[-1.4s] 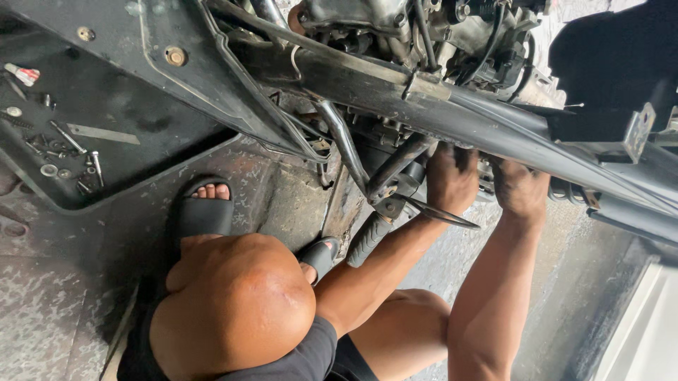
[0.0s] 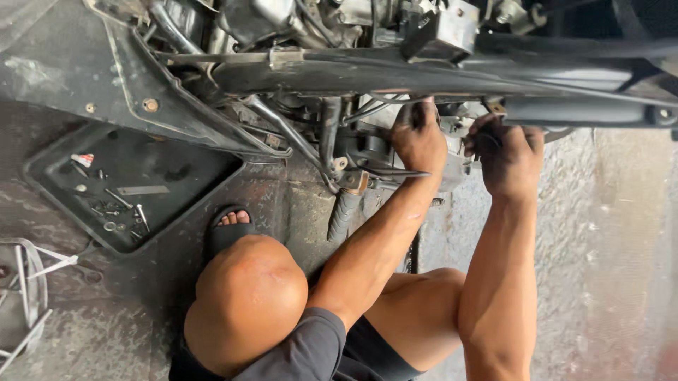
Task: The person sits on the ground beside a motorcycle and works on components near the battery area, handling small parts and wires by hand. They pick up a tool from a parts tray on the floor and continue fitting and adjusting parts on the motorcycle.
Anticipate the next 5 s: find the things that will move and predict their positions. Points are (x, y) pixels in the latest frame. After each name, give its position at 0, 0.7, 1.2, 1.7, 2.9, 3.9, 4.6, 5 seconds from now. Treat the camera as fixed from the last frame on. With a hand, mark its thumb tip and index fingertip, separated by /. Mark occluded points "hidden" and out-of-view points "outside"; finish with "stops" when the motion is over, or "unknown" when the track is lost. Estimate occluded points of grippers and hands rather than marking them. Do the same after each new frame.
thin electrical wire bundle: hidden (409, 105) (418, 134) (404, 148) (405, 123) (406, 119) (422, 118) (417, 124)
black electrical tape roll: (485, 143) (444, 119) (430, 146) (418, 169) (424, 140) (434, 145) (437, 144) hidden
left hand: (427, 91)/(433, 93) (397, 115)/(408, 112) (406, 174)/(402, 152) (392, 185)/(394, 171) (409, 147)/(421, 152) (424, 161)/(417, 140) (419, 152)/(420, 144) (419, 156)/(421, 149)
right hand: (503, 122)/(487, 123) (427, 109)/(424, 112) (428, 102)/(428, 97) (404, 175)/(413, 166) (425, 137)/(408, 132) (416, 148)/(417, 126) (434, 119)/(430, 124) (425, 124)/(424, 122)

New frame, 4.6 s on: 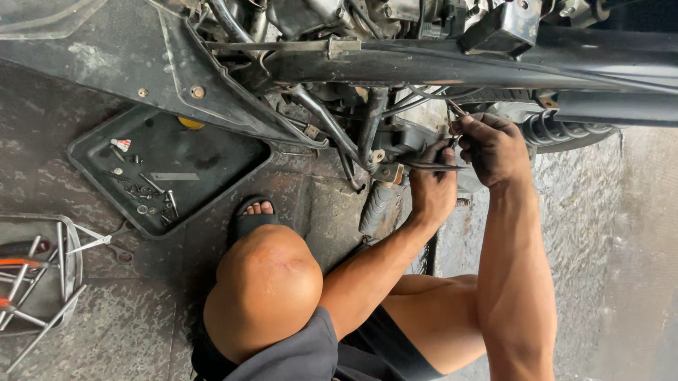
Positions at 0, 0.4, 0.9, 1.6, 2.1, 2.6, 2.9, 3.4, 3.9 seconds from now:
thin electrical wire bundle: (454, 116) (450, 122) (447, 122) (446, 129) (448, 134) (448, 137) (449, 137) (437, 136) (439, 135)
black electrical tape roll: (468, 143) hidden hidden (484, 137) (500, 159) (476, 161) (467, 160) (466, 161) (472, 175)
left hand: (450, 150)/(451, 142) (449, 154)/(451, 148) (453, 154)/(453, 147) (445, 155)/(457, 149) (454, 169)/(461, 159) (455, 177)/(441, 165) (454, 178)/(437, 161) (455, 176)/(453, 169) (452, 174)/(450, 169)
right hand: (467, 118)/(463, 123) (458, 123)/(456, 120) (449, 132)/(446, 123) (483, 118)/(472, 108) (497, 170)/(504, 140) (483, 168)/(482, 157) (476, 159)/(468, 153) (474, 165)/(469, 158) (471, 185)/(469, 172)

